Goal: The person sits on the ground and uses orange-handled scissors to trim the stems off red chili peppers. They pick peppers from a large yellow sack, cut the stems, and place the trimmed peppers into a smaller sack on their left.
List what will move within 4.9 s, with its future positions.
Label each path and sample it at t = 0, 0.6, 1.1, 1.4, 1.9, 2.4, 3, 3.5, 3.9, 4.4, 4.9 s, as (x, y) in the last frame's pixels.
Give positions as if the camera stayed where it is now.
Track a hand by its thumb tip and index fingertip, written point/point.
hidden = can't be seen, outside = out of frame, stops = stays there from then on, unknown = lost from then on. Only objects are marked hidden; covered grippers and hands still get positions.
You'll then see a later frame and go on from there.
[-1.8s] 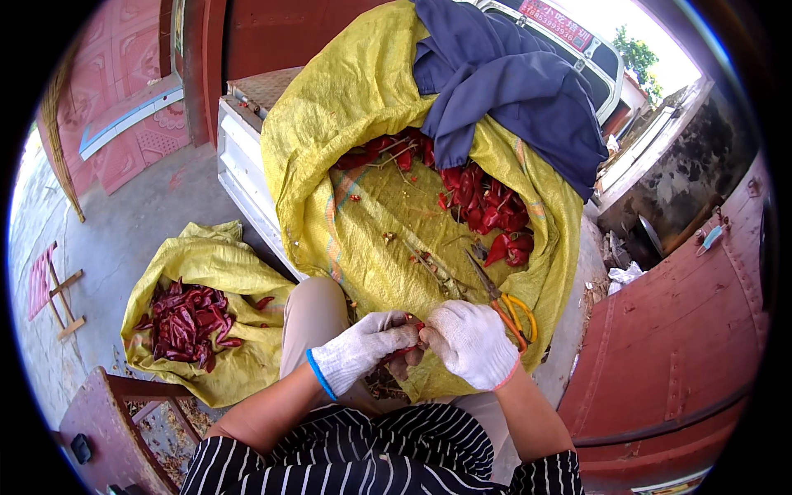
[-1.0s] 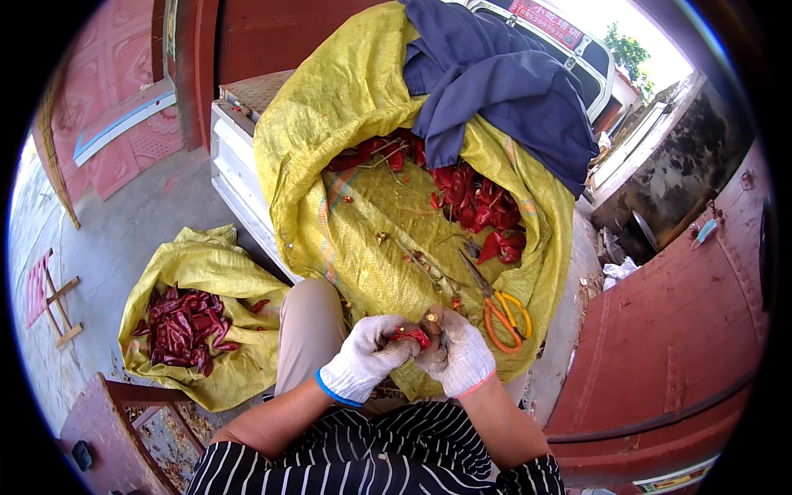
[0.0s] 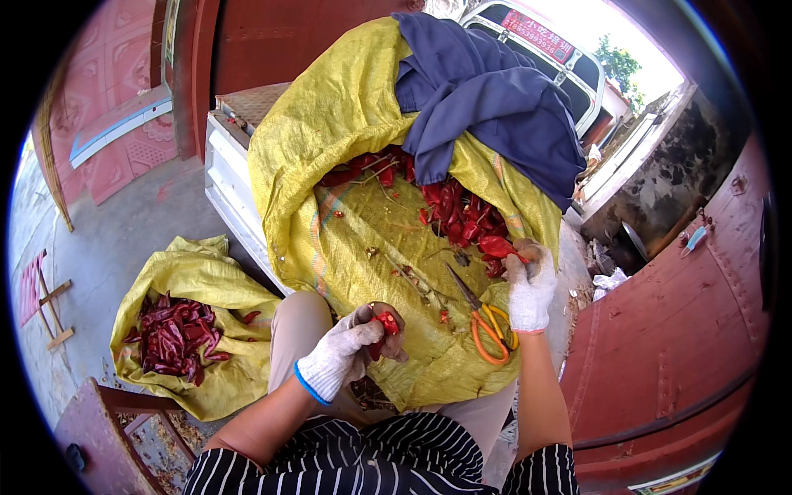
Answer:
bunch of red chili peppers: (382, 328) (373, 319) (378, 327) (386, 336) (395, 342) (366, 322) (373, 328) (375, 331) (388, 341) stops
red chili pepper: (497, 247) (390, 335) (383, 329) (388, 335) (399, 341) hidden hidden hidden hidden hidden hidden
red chili pepper: hidden (495, 267) (495, 267) (495, 267) (495, 267) (495, 267) (496, 261) (501, 278) (415, 359) (403, 340) (400, 342)
left hand: (378, 330)/(395, 323) (384, 336)/(390, 304) (398, 349)/(395, 322) (403, 349)/(402, 316) (405, 357)/(391, 347) (388, 334)/(386, 327) (390, 343)/(391, 334) (396, 349)/(395, 340) (406, 375)/(405, 346) (403, 366)/(412, 326) (407, 364)/(413, 337)
right hand: (510, 259)/(518, 252) (398, 367)/(401, 360) (397, 364)/(411, 347) (394, 345)/(404, 331) (412, 328)/(409, 333) (433, 356)/(435, 347) (487, 277)/(498, 255) (506, 292)/(508, 273) (428, 368)/(411, 350) (410, 366)/(410, 333) (409, 344)/(411, 329)

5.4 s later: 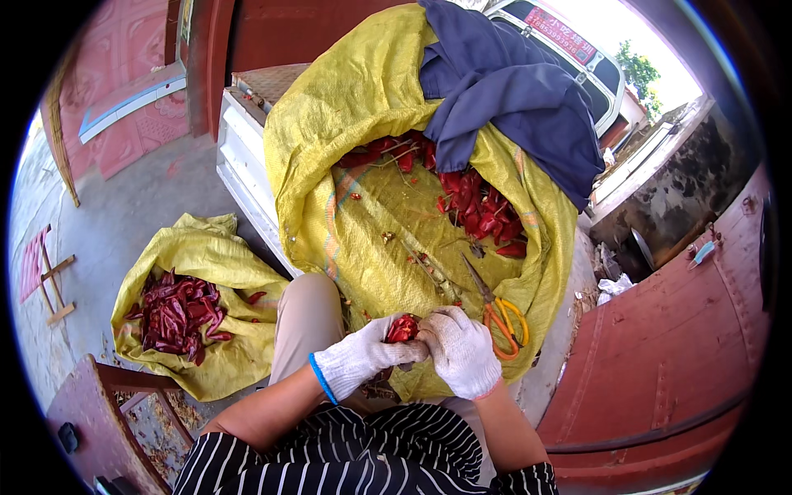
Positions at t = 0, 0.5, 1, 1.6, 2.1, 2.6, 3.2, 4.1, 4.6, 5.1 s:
bunch of red chili peppers: (401, 330) (400, 330) (400, 336) (402, 336) (392, 321) (386, 319) (380, 309) (382, 310) (386, 315) (387, 327)
small clump of red chili peppers: hidden hidden hidden hidden hidden (483, 222) (493, 248) (410, 309) (411, 322) (402, 320)
left hand: (424, 356)/(424, 342) (419, 354)/(419, 340) (417, 361)/(419, 346) (417, 362)/(419, 339) (404, 343)/(411, 330) (397, 342)/(406, 331) (397, 329)/(412, 305) (394, 328)/(410, 315) (392, 327)/(406, 320) (406, 340)/(407, 336)
right hand: (425, 337)/(426, 327) (426, 331)/(425, 321) (423, 335)/(424, 326) (445, 313)/(442, 327) (450, 333)/(442, 327) (486, 235)/(482, 229) (509, 254)/(505, 243) (405, 366)/(398, 343) (422, 316)/(418, 304) (410, 340)/(411, 323)

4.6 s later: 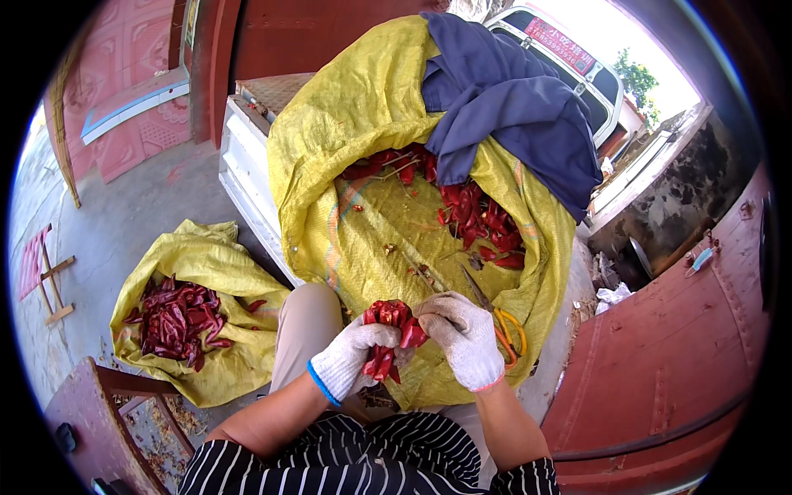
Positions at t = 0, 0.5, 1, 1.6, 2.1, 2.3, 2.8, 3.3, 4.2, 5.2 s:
bunch of red chili peppers: (387, 327) (389, 338) (387, 336) (388, 338) (390, 335) (392, 330) (180, 300) hidden hidden hidden
red chili pepper: hidden hidden hidden hidden hidden hidden hidden hidden (460, 226) (425, 324)
left hand: (394, 338)/(407, 331) (407, 351)/(408, 347) (401, 346)/(402, 343) (413, 348)/(412, 344) (413, 351)/(409, 350) (417, 341)/(407, 341) (182, 276)/(181, 280) (144, 268)/(149, 277) (381, 284)/(395, 289) (425, 332)/(430, 331)
right hand: (423, 328)/(419, 316) (411, 351)/(412, 334) (422, 320)/(413, 324) (416, 334)/(418, 329) (436, 312)/(426, 319) (475, 294)/(469, 297) (481, 320)/(480, 317) (479, 327)/(479, 323) (471, 237)/(461, 229) (445, 355)/(449, 340)

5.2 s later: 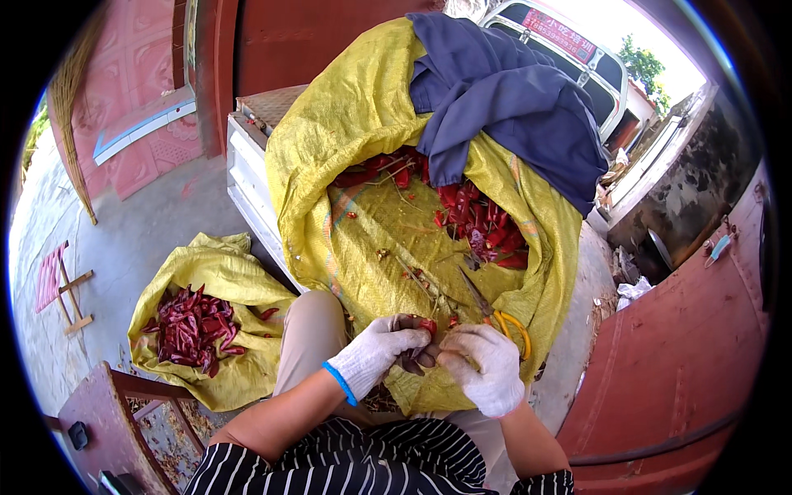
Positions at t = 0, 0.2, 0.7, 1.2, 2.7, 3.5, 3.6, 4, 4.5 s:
red chili pepper: (423, 329) (431, 335) (410, 370) (406, 369) (397, 318) (410, 308) (410, 310) (414, 302) (403, 299)
left hand: (422, 337)/(429, 335) (429, 354)/(435, 352) (411, 390)/(417, 384) (411, 384)/(417, 382) (394, 315)/(403, 305) (413, 302)/(418, 293) (412, 302)/(418, 293) (418, 304)/(423, 294) (415, 304)/(419, 299)
right hand: (440, 360)/(442, 345) (441, 343)/(445, 329) (423, 370)/(423, 365) (450, 383)/(449, 365) (460, 378)/(477, 358) (468, 368)/(482, 353) (468, 369)/(483, 353) (508, 304)/(510, 286) (493, 240)/(493, 229)

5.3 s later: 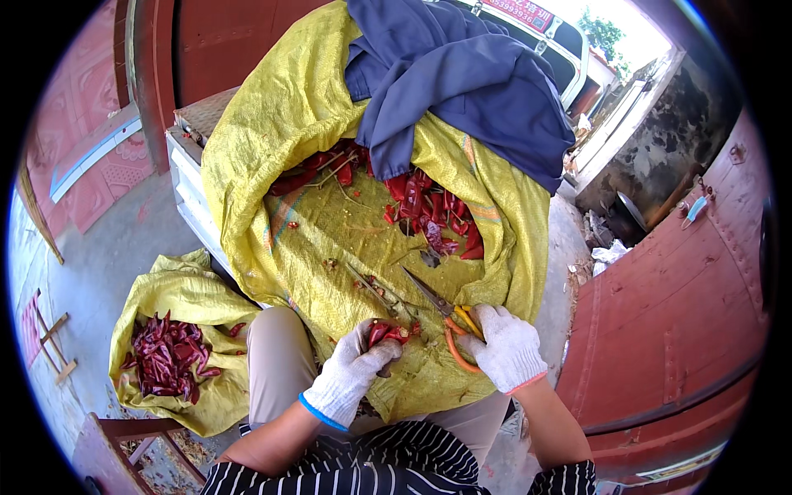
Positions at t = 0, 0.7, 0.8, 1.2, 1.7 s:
orange-handled scissors: (450, 316) (452, 362) (447, 365) (439, 369) (438, 385)
red chili pepper: (377, 333) (374, 346) (371, 347) (369, 347) (364, 354)
red chili pepper: (397, 334) (393, 349) (389, 347) (387, 350) (382, 355)
left hand: (395, 351)/(396, 342) (391, 363)/(394, 351) (389, 366)/(392, 350) (385, 371)/(385, 352) (384, 377)/(386, 361)
right hand: (461, 342)/(471, 321) (452, 390)/(475, 350) (448, 395)/(472, 354) (442, 404)/(466, 361) (428, 422)/(459, 378)

